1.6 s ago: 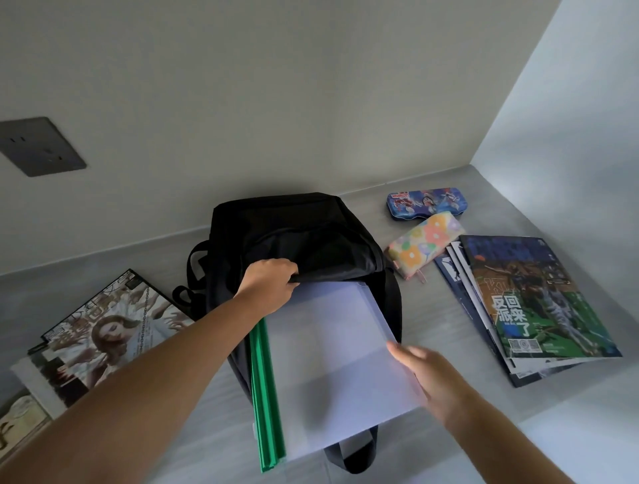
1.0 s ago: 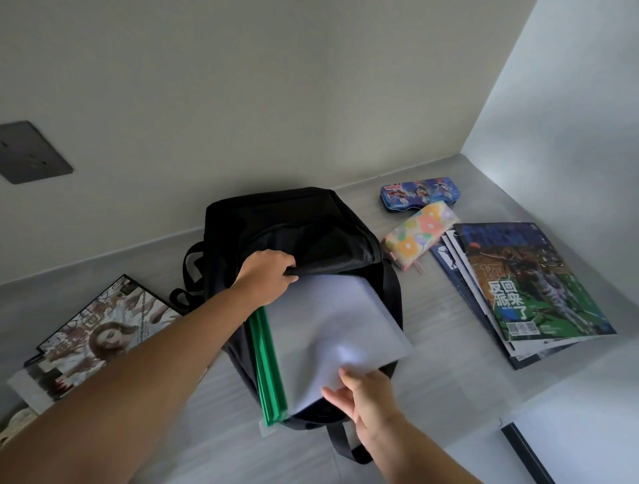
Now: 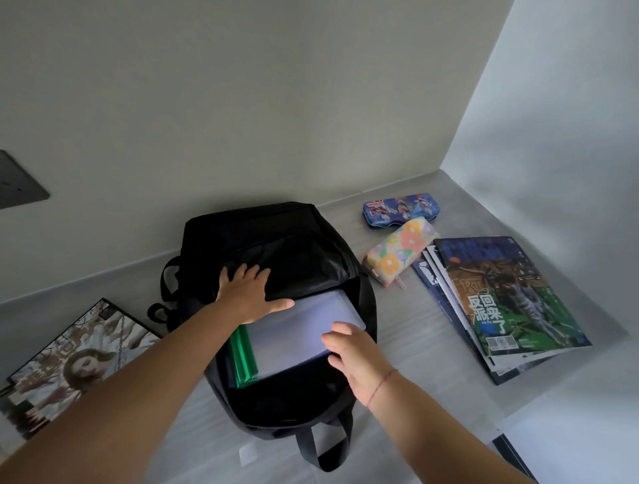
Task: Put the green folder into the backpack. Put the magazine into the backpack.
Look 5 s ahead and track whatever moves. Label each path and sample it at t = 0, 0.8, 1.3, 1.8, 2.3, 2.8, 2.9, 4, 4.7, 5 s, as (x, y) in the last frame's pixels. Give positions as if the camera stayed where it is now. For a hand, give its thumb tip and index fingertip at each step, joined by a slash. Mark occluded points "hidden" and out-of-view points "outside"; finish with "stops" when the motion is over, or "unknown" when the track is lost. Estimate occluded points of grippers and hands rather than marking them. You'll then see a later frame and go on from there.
translucent folders with green spines: (290, 329) (271, 342) stops
magazine stack with NBA cover: (501, 297) (511, 292) (511, 300) (536, 249) (530, 239) (506, 243) (497, 253) (344, 395) (282, 311) (286, 301)
black Nike backpack: (280, 304) (280, 304) (280, 304) (280, 304) (280, 304) (280, 304) (280, 304) (275, 292) (274, 307) (277, 304)
left hand: (292, 298)/(266, 265) (457, 292)/(439, 302) (479, 301)/(442, 296) (482, 264)/(468, 247) (467, 258)/(468, 235) (469, 239)/(450, 241) (449, 236)/(435, 247) (238, 244)/(235, 252) (241, 265)/(244, 271) (242, 271)/(245, 275)
right hand: (322, 338)/(326, 331) (533, 295)/(549, 286) (522, 300)/(520, 291) (559, 255)/(536, 250) (542, 254)/(537, 232) (516, 261)/(513, 256) (515, 257)/(509, 260) (401, 432)/(381, 395) (316, 309)/(319, 304) (320, 311)/(321, 299)

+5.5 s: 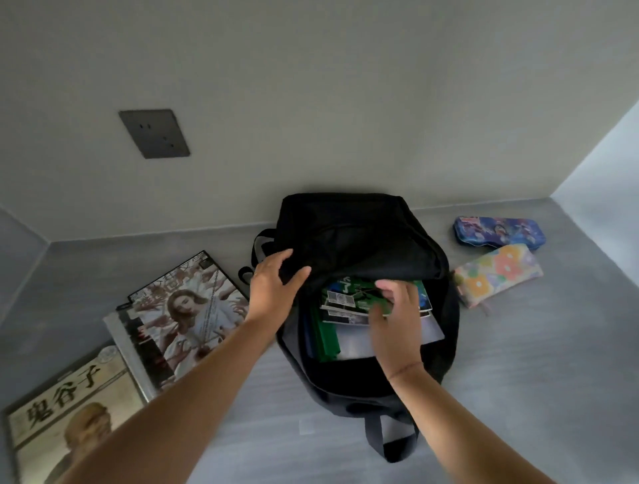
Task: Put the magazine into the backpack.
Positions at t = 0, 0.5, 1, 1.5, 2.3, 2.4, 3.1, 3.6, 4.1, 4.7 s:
magazine stack with woman on cover: (188, 317) (184, 329) (176, 328) (179, 315) (193, 305) (193, 312) (439, 364) (417, 368) (392, 291) (380, 281)
left hand: (307, 268)/(292, 250) (125, 356)/(124, 356) (130, 339)/(129, 338) (161, 332)/(166, 326) (172, 323)/(160, 319) (163, 311)/(157, 326) (352, 287)/(337, 270) (354, 231)/(345, 233) (355, 238)/(352, 240) (352, 256)/(350, 255)
right hand: (380, 302)/(377, 282) (206, 332)/(218, 317) (217, 318)/(201, 314) (207, 311)/(207, 292) (229, 314)/(228, 303) (228, 311)/(223, 305) (483, 400)/(464, 362) (451, 390)/(443, 365) (417, 296)/(427, 290) (416, 291)/(413, 289)

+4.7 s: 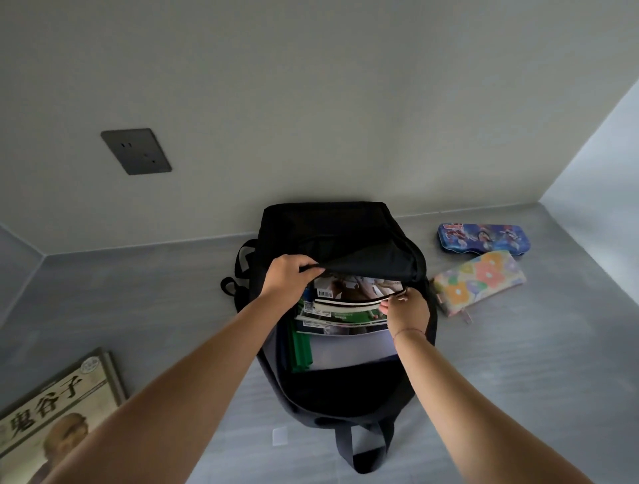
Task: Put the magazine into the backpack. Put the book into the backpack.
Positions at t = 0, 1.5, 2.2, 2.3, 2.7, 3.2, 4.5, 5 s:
magazine stack with woman on cover: (354, 290) (346, 301) stops
beige book with old man portrait: hidden (59, 452) (201, 330) (237, 320) (388, 344) (411, 379) (356, 291) (354, 280)
black Nike backpack: (341, 302) (363, 285) (363, 285) (363, 285) (363, 285) (333, 296) (340, 303) (340, 302)
left hand: (321, 267)/(321, 266) (16, 459)/(22, 471) (161, 315)/(171, 332) (199, 301)/(203, 321) (319, 282)/(313, 261) (337, 240)/(332, 239) (336, 249)/(333, 251) (333, 258)/(330, 261)
right hand: (390, 300)/(388, 298) (97, 417)/(133, 403) (238, 339)/(247, 314) (266, 330)/(281, 306) (430, 366)/(426, 342) (456, 395)/(447, 380) (392, 318)/(389, 322) (376, 282)/(375, 280)

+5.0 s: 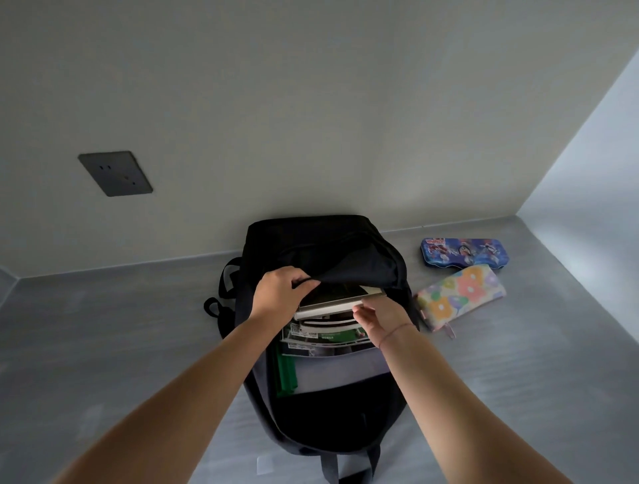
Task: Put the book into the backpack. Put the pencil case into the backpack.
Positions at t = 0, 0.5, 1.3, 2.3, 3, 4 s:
floral pencil case: (460, 296) (460, 296) (460, 296) (460, 296) (462, 295) (395, 288)
black Nike backpack: (324, 321) (330, 320) (331, 325) (330, 318) (337, 317) (335, 321)
left hand: (316, 279)/(313, 282) (286, 267)/(263, 258) (277, 293)/(277, 292) (328, 277)/(322, 265) (316, 237)/(316, 237) (317, 237)/(316, 237)
right hand: (359, 302)/(359, 299) (407, 277)/(414, 268) (389, 295)/(377, 297) (363, 331)/(354, 303) (451, 288)/(460, 308) (392, 264)/(383, 272)

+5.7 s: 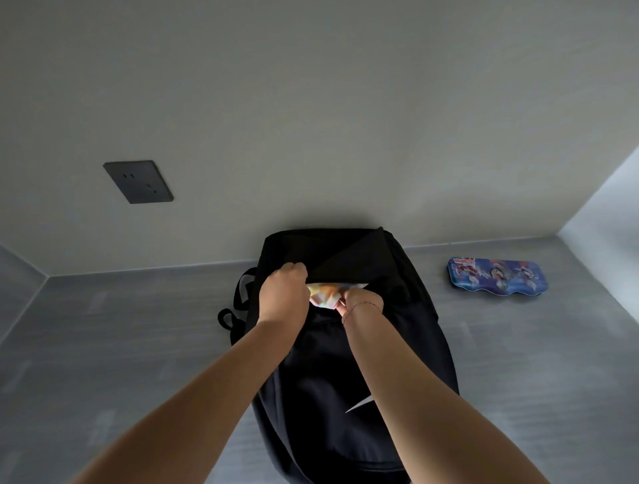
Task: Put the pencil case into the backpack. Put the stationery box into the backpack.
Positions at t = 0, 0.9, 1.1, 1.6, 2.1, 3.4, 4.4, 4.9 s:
blue cartoon stationery box: (497, 276) (497, 276) (497, 276) (499, 274) (489, 280) (395, 315) (347, 291) (347, 283)
black Nike backpack: (344, 344) (341, 342) (343, 325) (343, 325) (343, 325) (344, 354) (348, 345) (343, 347)
left hand: (289, 286)/(299, 279) (306, 281)/(303, 270) (345, 281)/(335, 266) (487, 281)/(469, 268) (478, 279)/(469, 274) (312, 298)/(316, 288) (295, 293)/(312, 272) (306, 308)/(312, 281)
right hand: (345, 287)/(352, 294) (327, 289)/(317, 279) (387, 285)/(375, 280) (534, 289)/(532, 290) (533, 279)/(532, 282) (412, 310)/(404, 305) (357, 280)/(360, 286) (351, 283)/(351, 285)

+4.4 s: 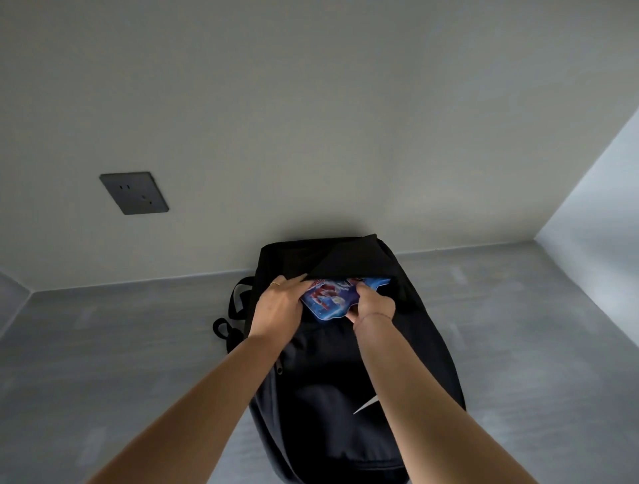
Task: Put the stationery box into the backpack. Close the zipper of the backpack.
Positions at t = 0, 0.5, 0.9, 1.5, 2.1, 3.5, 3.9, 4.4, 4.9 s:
left hand: (292, 299)/(308, 278) (303, 313)/(308, 287) (299, 329)/(304, 306) (301, 309)/(302, 298) (286, 329)/(265, 303) (286, 317)/(285, 317) (330, 301)/(324, 292) (333, 302)/(328, 300) (264, 342)/(261, 338)
right hand: (352, 284)/(355, 291) (346, 288)/(346, 290) (360, 313)/(358, 298) (366, 308)/(361, 290) (283, 312)/(286, 301) (343, 283)/(342, 287) (364, 282)/(364, 281) (413, 282)/(414, 287) (352, 317)/(357, 302)

